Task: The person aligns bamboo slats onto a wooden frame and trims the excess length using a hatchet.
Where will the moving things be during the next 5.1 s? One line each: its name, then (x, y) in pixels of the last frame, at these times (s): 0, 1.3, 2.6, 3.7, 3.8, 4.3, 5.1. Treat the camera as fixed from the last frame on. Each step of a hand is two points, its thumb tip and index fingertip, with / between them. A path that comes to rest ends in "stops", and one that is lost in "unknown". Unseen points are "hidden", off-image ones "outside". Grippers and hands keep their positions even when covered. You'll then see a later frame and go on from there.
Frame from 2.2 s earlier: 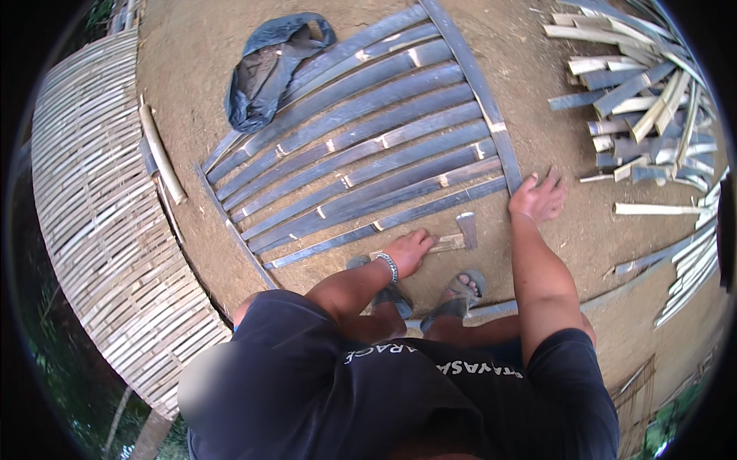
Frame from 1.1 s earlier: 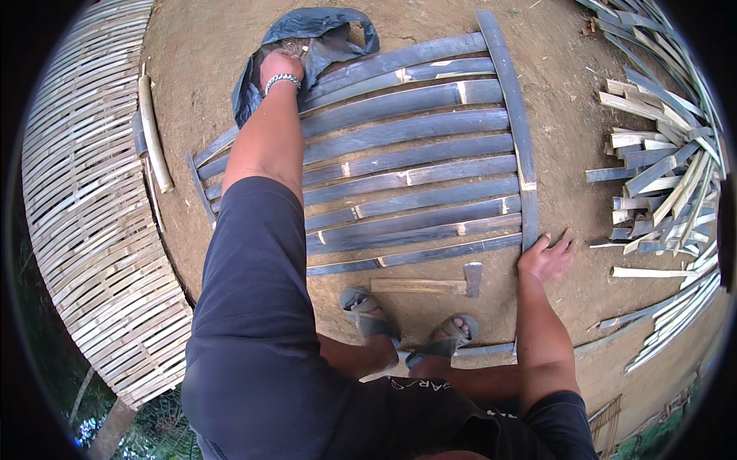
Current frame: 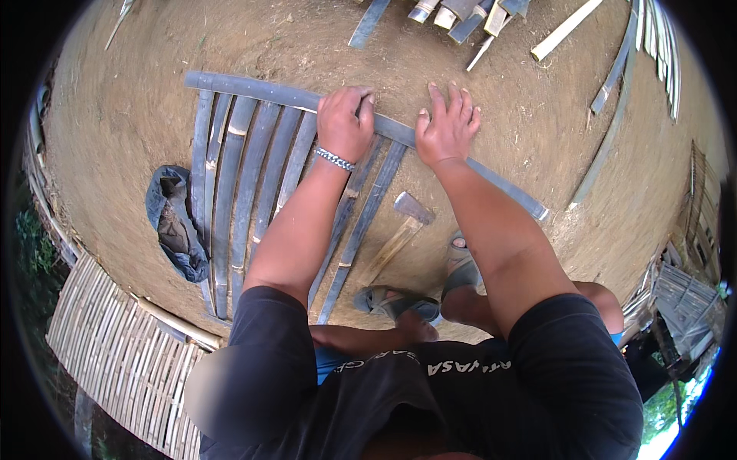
left hand: (368, 99)/(368, 90) (374, 89)/(369, 82) (374, 113)/(373, 110) (396, 134)/(394, 131) (395, 133)/(393, 130) (398, 133)/(395, 131) (403, 132)/(401, 129)
right hand: (424, 114)/(434, 85) (439, 176)/(442, 152) (378, 163)/(391, 169) (379, 162)/(392, 169) (380, 162)/(391, 169) (388, 190)/(405, 175) (388, 248)/(404, 221)

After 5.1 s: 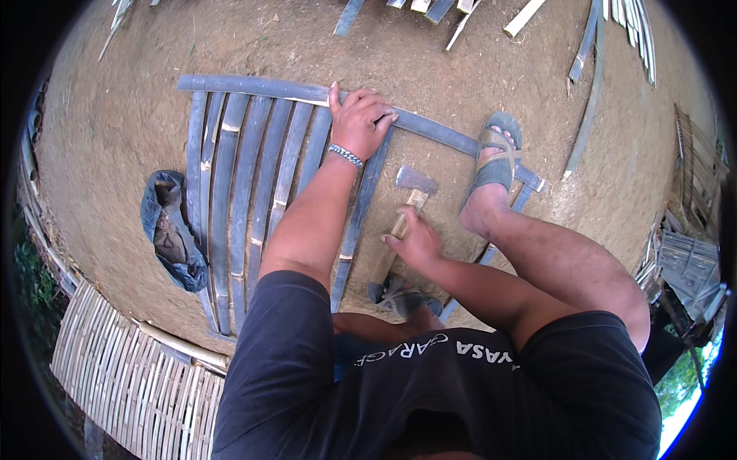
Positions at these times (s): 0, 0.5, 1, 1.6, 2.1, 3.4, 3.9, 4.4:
hatchet with wooden handle: (405, 221) (429, 193) (417, 150) (436, 132) (420, 146) (450, 154) (428, 150) (396, 166)
left hand: (391, 117)/(389, 114) (394, 115)/(392, 112) (390, 117)/(389, 113) (397, 121)/(390, 100) (389, 157)/(357, 98) unknown
right hand: (389, 237)/(403, 207) (423, 215)/(440, 183) (420, 171)/(430, 142) (429, 154)/(441, 127) (419, 166)/(430, 138) (424, 175)/(435, 146) (418, 174)/(428, 158) (393, 166)/(393, 165)

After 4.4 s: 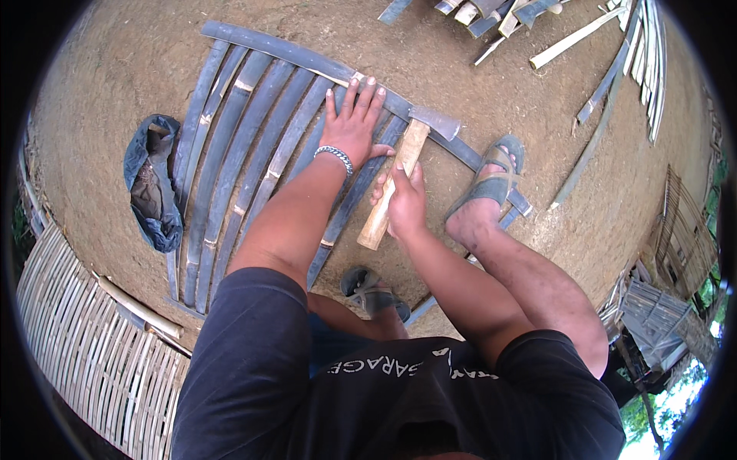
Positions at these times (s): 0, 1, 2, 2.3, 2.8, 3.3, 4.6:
hatchet with wooden handle: (407, 161) (459, 137) (434, 143) (445, 157) (433, 146) (469, 163) (493, 141)
right hand: (399, 162)/(398, 161) (436, 168)/(454, 138) (428, 169)/(437, 149) (425, 174)/(433, 155) (421, 174)/(432, 160) (426, 167)/(438, 153) (484, 167)/(497, 160)

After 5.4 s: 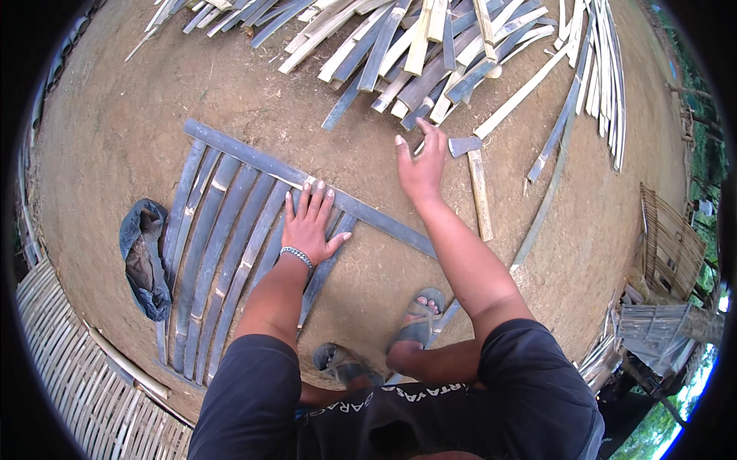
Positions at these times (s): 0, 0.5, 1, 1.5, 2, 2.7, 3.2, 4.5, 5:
left hand: (345, 234)/(328, 190) (348, 234)/(330, 191) (341, 230)/(318, 184) (329, 298)/(282, 261) (327, 295)/(279, 259) (323, 296)/(275, 258) (324, 296)/(275, 258) (316, 270)/(268, 247) (344, 191)/(291, 150)
right hand: (398, 141)/(419, 120) (412, 225)/(409, 204) (443, 259)/(445, 243) (438, 260)/(437, 238) (435, 259)/(432, 239) stops

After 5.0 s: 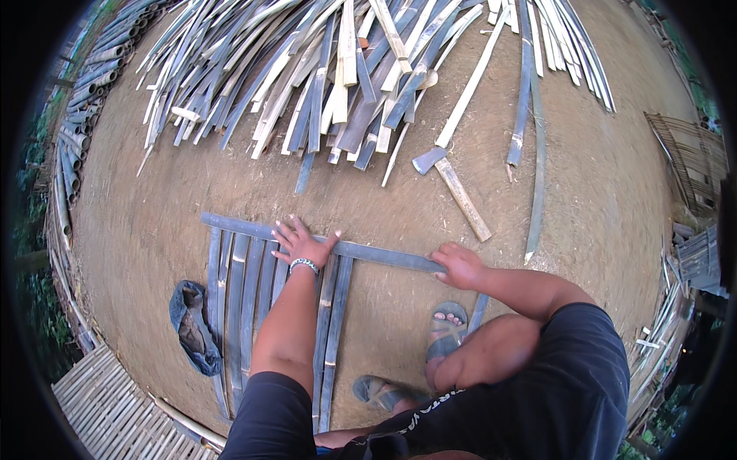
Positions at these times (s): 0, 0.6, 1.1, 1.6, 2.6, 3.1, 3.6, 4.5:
worn blue-grey bamboo slat: (421, 69) (421, 69) (421, 69) (416, 76) (375, 49) (396, 48) stops
dark narrow bamboo slat: hidden hidden hidden hidden hidden (400, 85) (397, 90) (431, 87)
left hand: (341, 237)/(289, 216) (347, 252)/(295, 219) (346, 252)/(294, 220) unknown
right hand: (440, 276)/(432, 260) (415, 267)/(413, 249) (396, 134)/(405, 134) (378, 142)/(389, 129) (330, 116)/(340, 112) (363, 141)/(380, 128) (356, 128)/(376, 125) (394, 140)/(432, 111)

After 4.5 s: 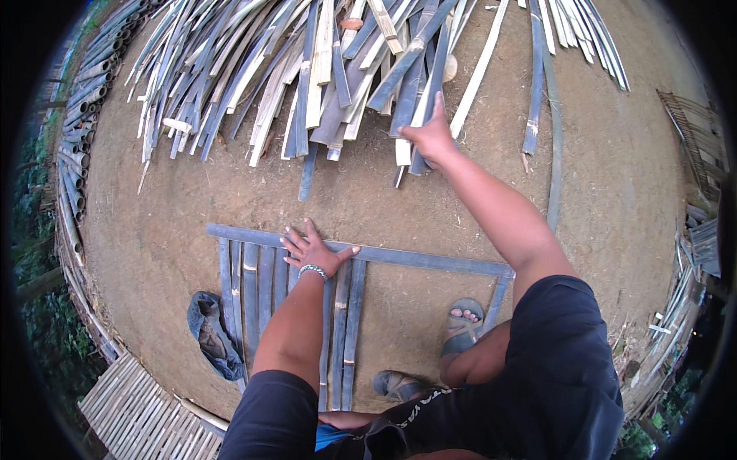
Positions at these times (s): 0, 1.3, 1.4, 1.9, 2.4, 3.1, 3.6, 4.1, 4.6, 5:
dark narrow bamboo slat: (438, 75) hidden hidden (457, 72) stops
wide bamboo slat with grey face and pale underside: (421, 101) (432, 49) (433, 49) (429, 47) (420, 59) (426, 65) (428, 64) (427, 62) (427, 62) (402, 49)
right hand: (400, 133)/(440, 98) (416, 108)/(417, 99) (414, 107)/(413, 102) (404, 115)/(396, 111) (396, 134)/(380, 129) (405, 122)/(380, 135) (408, 132)/(388, 132) (406, 133)/(390, 135) (403, 136)/(403, 130) (370, 117)/(381, 107)

